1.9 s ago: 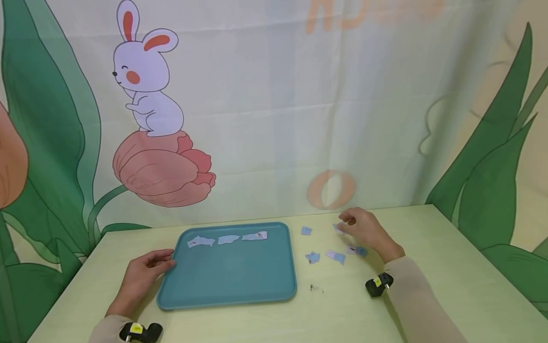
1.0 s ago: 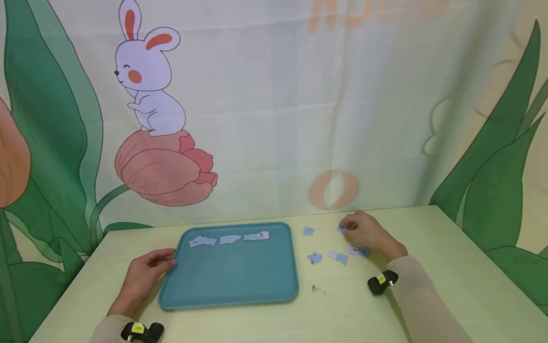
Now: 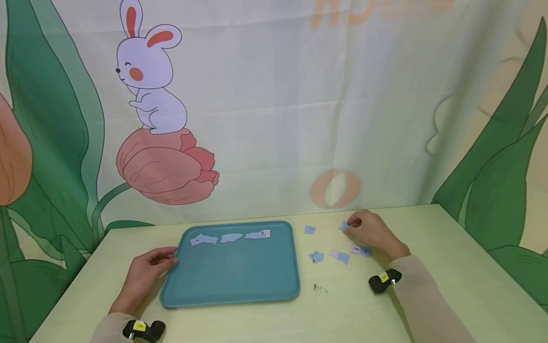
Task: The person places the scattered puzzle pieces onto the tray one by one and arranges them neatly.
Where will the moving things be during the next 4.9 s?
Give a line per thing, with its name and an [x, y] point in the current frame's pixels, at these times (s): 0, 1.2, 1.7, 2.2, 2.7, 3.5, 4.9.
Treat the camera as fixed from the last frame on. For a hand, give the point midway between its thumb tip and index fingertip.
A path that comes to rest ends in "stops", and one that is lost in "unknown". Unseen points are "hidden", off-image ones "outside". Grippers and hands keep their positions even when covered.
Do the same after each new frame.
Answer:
blue paper puzzle piece with white edge: [345, 227] [340, 219] [322, 220] [301, 224] [290, 230] [281, 233] [281, 234]
right hand: [340, 223] [335, 216] [317, 219] [297, 221] [287, 227] [278, 230] [294, 222]

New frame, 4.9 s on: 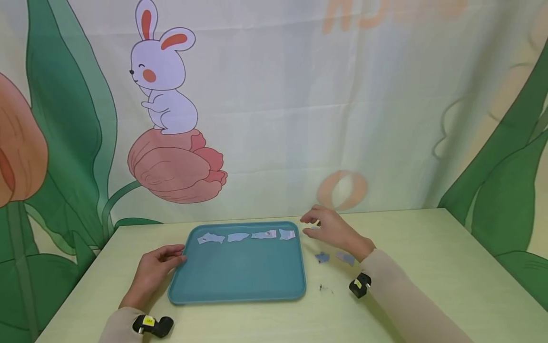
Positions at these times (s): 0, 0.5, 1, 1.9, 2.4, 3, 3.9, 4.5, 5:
blue and white puzzle piece with red mark: [367, 253] [367, 253] [367, 253] [367, 253] [366, 253] [366, 252] [365, 252] [362, 249] [359, 241]
right hand: [300, 223] [318, 225] [338, 227] [362, 241] [362, 247] [362, 247] [363, 247] [361, 245] [357, 237]

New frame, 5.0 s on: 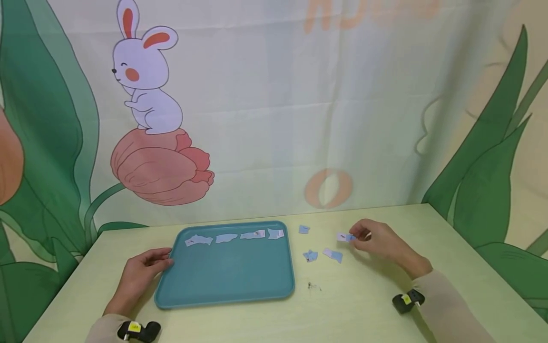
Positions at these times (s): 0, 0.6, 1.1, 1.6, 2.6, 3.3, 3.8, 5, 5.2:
blue and white puzzle piece with red mark: [346, 237] [335, 237] [311, 234] [282, 234] [226, 244] [200, 249] [193, 253] stops
right hand: [345, 234] [333, 234] [313, 232] [285, 232] [234, 240] [210, 244] [204, 246] stops

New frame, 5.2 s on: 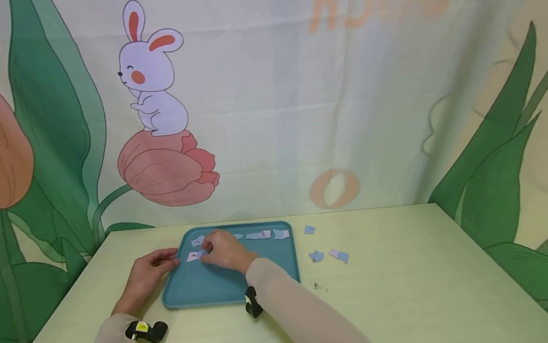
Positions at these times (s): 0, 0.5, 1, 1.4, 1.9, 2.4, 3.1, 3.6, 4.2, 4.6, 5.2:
right hand: [208, 248] [226, 238] [266, 229] [305, 225] [324, 230] [334, 240] [338, 250] stops

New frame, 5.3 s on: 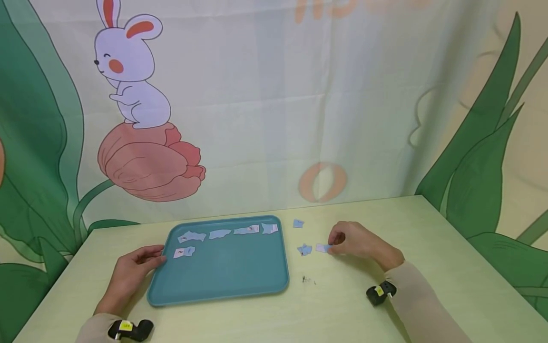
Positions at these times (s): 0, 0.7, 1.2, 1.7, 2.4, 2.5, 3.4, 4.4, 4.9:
oblong blue and white puzzle piece: [325, 248] [324, 248] [325, 246] [319, 239] [284, 237] [278, 237] [223, 242] [207, 249] [207, 249]
right hand: [325, 242] [328, 243] [328, 241] [323, 235] [291, 235] [285, 234] [234, 237] [220, 242] [220, 242]

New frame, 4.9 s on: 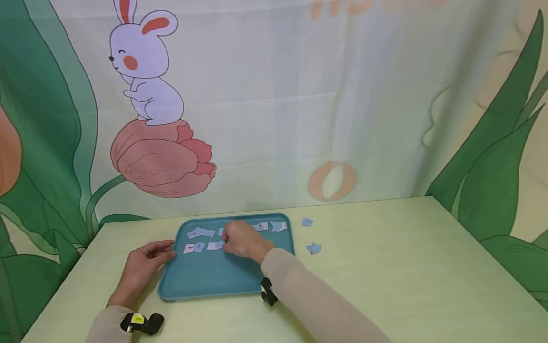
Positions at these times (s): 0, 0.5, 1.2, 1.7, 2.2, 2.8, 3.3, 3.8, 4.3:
right hand: [228, 239] [227, 238] [249, 228] [286, 217] [305, 223] [312, 235] stops

